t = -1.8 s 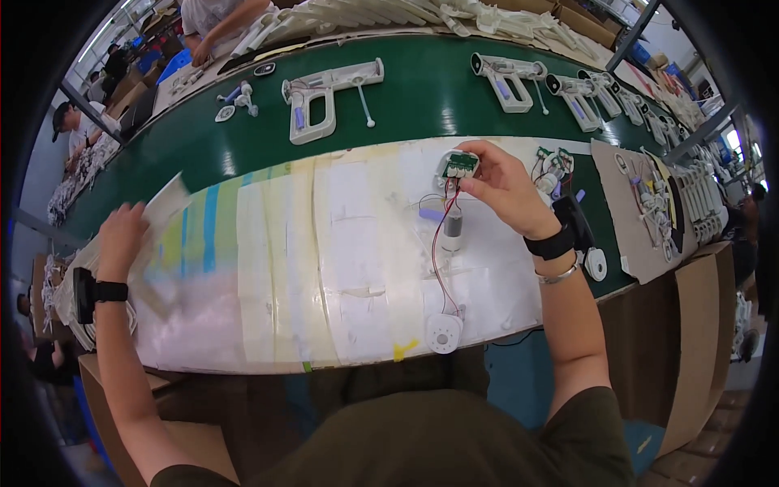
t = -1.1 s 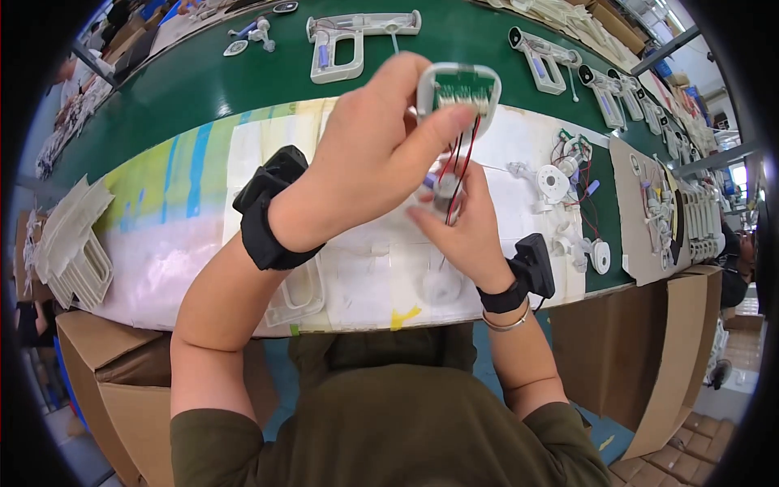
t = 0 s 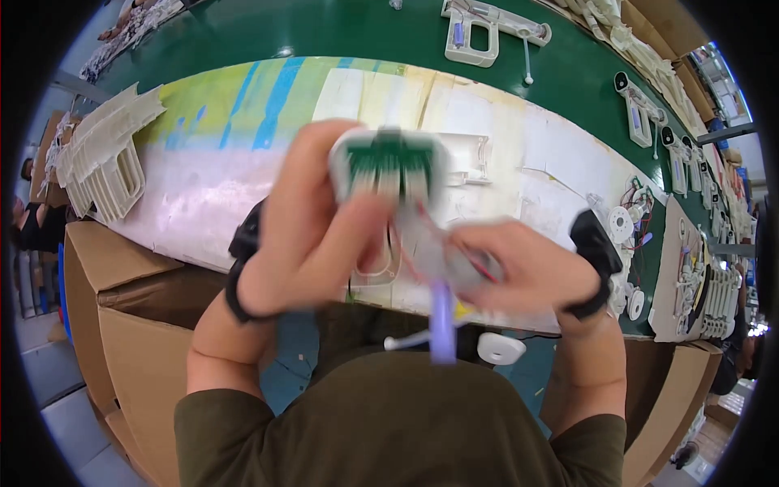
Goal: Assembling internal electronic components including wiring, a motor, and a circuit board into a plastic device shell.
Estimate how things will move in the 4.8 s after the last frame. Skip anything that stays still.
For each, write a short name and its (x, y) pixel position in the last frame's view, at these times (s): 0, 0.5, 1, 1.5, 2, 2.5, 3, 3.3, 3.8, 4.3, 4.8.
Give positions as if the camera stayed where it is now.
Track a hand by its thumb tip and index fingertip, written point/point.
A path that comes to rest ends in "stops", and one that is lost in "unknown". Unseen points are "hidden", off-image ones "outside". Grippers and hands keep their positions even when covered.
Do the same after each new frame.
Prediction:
white plastic water gun shell: (420, 189) (420, 189) (420, 189) (404, 189) (400, 190) (400, 191) (399, 191) (399, 194) (404, 193) (394, 195) (392, 200)
wired circuit board, motor and battery assembly: (426, 225) (382, 192) (380, 168) (407, 174) (385, 174) (388, 181) (383, 187) (393, 177) (400, 172) (366, 160) (363, 162)
left hand: (377, 189)/(371, 145) (304, 146)/(332, 147) (326, 169)/(313, 146) (362, 155)/(355, 126) (341, 154)/(331, 118) (342, 166)/(340, 128) (338, 170)/(342, 131) (326, 186)/(328, 162) (361, 216)/(370, 205) (345, 200)/(346, 175) (350, 229)/(352, 212)
right hand: (463, 293)/(461, 273) (404, 222)/(422, 202) (399, 174)/(416, 159) (425, 191)/(447, 179) (400, 194)/(423, 169) (397, 202)/(420, 180) (394, 208)/(418, 187) (410, 200)/(425, 171) (420, 190)/(430, 165) (380, 179)/(375, 170) (391, 184)/(388, 185)

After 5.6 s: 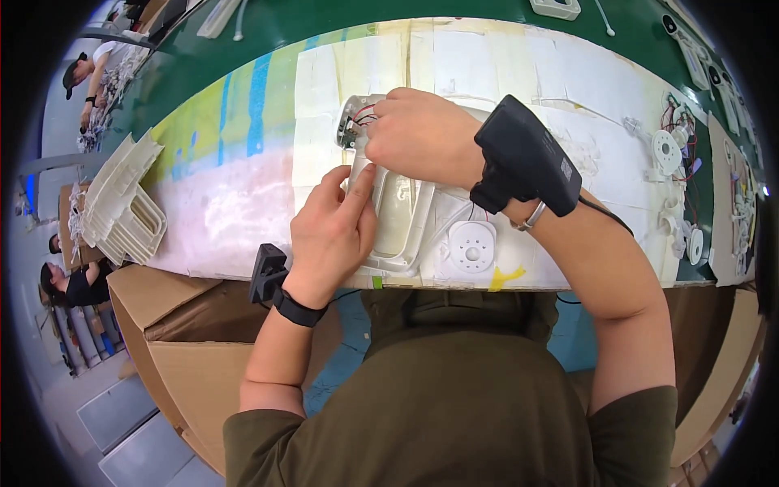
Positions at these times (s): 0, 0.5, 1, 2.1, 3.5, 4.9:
white plastic water gun shell: (408, 170) (422, 171) (422, 171) (422, 171) (429, 176) (425, 185)
wired circuit board, motor and battery assembly: (365, 128) (434, 135) (468, 152) (459, 116) (443, 142) (450, 141)
left hand: (360, 201)/(372, 166) (356, 211)/(349, 178) (500, 159)/(510, 118) (458, 93)/(449, 80) (412, 192)/(396, 111) (455, 146)/(467, 145)
right hand: (397, 155)/(400, 156) (513, 164)/(511, 119) (515, 211)/(536, 161) (525, 79)/(519, 92) (527, 128)/(553, 133) (506, 169)/(498, 151)

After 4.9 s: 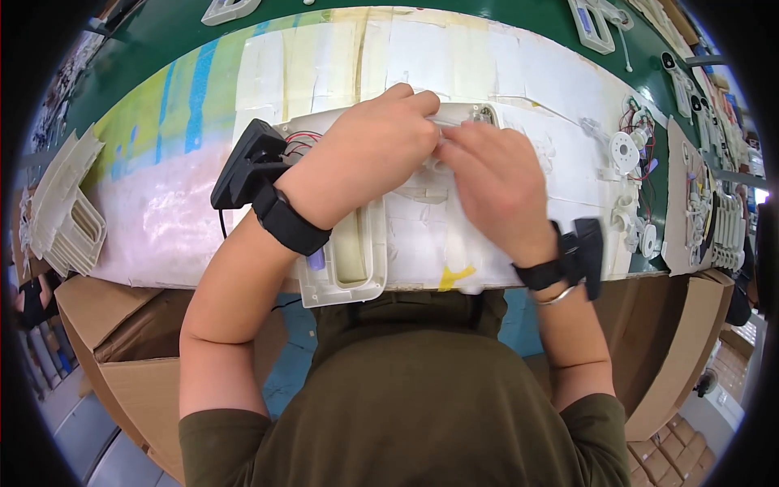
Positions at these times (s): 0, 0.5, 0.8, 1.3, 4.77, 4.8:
white plastic water gun shell: (368, 183) (353, 185) (353, 185) (355, 191) outside outside
wired circuit board, motor and battery assembly: (396, 136) (365, 133) (371, 120) (371, 147) outside outside
white plastic water gun shell: hidden hidden hidden hidden (361, 141) (384, 146)
left hand: (401, 141)/(414, 140) (311, 152)/(322, 111) (322, 169)/(320, 159) (331, 179)/(321, 162) (371, 123)/(374, 52) (422, 116)/(419, 38)
right hand: (456, 167)/(448, 148) (427, 170)/(410, 128) (387, 145)/(375, 112) (408, 172)/(410, 150) (593, 119)/(580, 89) (593, 121)/(580, 90)

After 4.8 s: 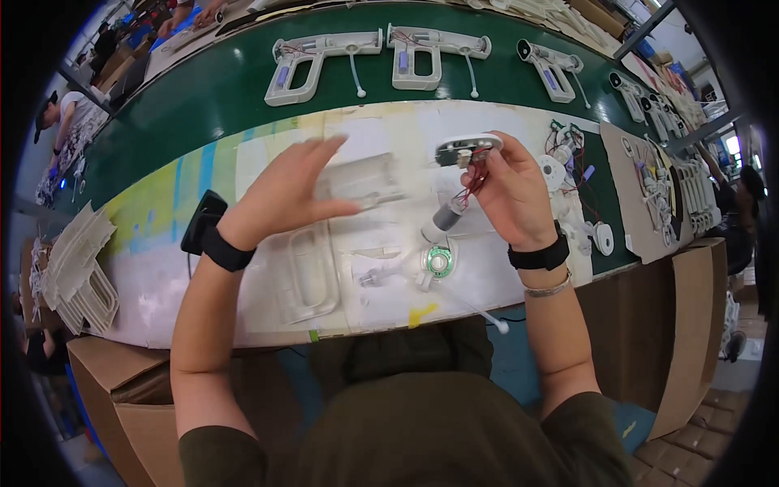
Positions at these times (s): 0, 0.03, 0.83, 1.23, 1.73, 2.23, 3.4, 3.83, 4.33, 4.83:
wired circuit board, motor and battery assembly: (450, 209) (450, 212) (415, 165) (447, 183) (352, 206) (327, 176) (327, 182) (327, 185) (326, 184) (316, 188)
left hand: (337, 206)/(332, 152) (367, 194)/(357, 138) (355, 95)/(380, 87) (400, 202)/(394, 170) (291, 206)/(295, 192) (283, 193)/(274, 179) (288, 197)/(276, 172) (287, 208)/(276, 178) (289, 213)/(275, 187) (314, 271)/(312, 241)
right hand: (490, 156)/(475, 138) (489, 158)/(474, 139) (438, 233)/(440, 203) (422, 200)/(444, 192) (407, 259)/(404, 225) (358, 184)/(359, 164) (368, 193)/(357, 175) (367, 193)/(354, 174) (362, 188)/(357, 173) (337, 222)/(316, 223)

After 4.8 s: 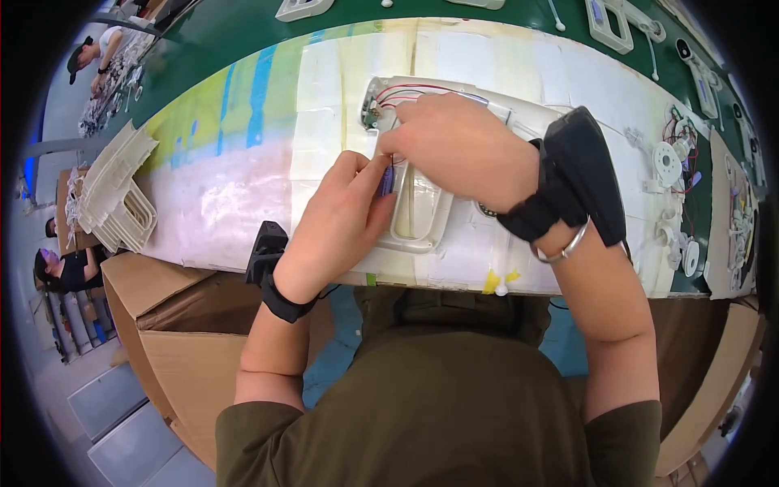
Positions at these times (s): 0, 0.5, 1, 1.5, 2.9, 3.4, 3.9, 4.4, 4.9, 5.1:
white plastic water gun shell: (436, 152) (425, 153) (430, 157) (429, 157) (445, 165) stops
wired circuit board, motor and battery assembly: (402, 103) (385, 105) (386, 110) (384, 113) (479, 150) (499, 134) (455, 117) (455, 137) (459, 144) (459, 142)
left hand: (384, 202)/(386, 166) (385, 197)/(379, 172) (388, 194)/(391, 178) (389, 192)/(392, 165) (483, 165)/(488, 149) (530, 160)/(530, 151) (413, 141)/(414, 73) (416, 176)/(403, 105) (411, 179)/(408, 104) (413, 178)/(411, 103)
right hand: (424, 150)/(397, 146) (413, 150)/(400, 153) (420, 132)/(408, 131) (418, 134)/(411, 135) (539, 208)/(536, 196) (558, 159)/(578, 132) (554, 125)/(569, 137) (550, 140)/(570, 143) (556, 149)/(573, 153) (551, 144)/(573, 147)

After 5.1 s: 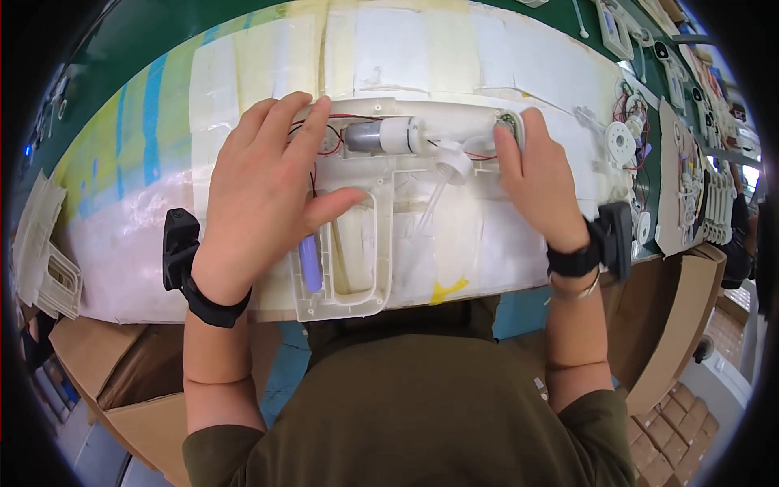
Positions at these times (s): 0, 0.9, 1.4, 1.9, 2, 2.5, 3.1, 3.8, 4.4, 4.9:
white plastic water gun shell: (375, 173) (369, 184) (369, 184) (369, 184) (369, 184) (369, 184) (361, 188) (256, 32) outside outside
wired circuit board, motor and battery assembly: (385, 135) (420, 129) (415, 128) (382, 124) (387, 118) (372, 137) (381, 140) outside outside outside
left hand: (335, 188)/(325, 100) (420, 143)/(418, 134) (407, 154)/(414, 137) (328, 139)/(328, 119) (329, 150)/(323, 135) (333, 156)/(332, 118) (372, 156)/(376, 94) (245, 32)/outside unknown
right hand: (492, 129)/(517, 131) (501, 147)/(494, 122) (469, 189)/(458, 166) (408, 139)/(398, 110) (413, 134)/(412, 101) (402, 151)/(399, 126) (415, 171)/(429, 152) (439, 164)/(449, 152) (437, 188)/(434, 169) (433, 160)/(438, 152)

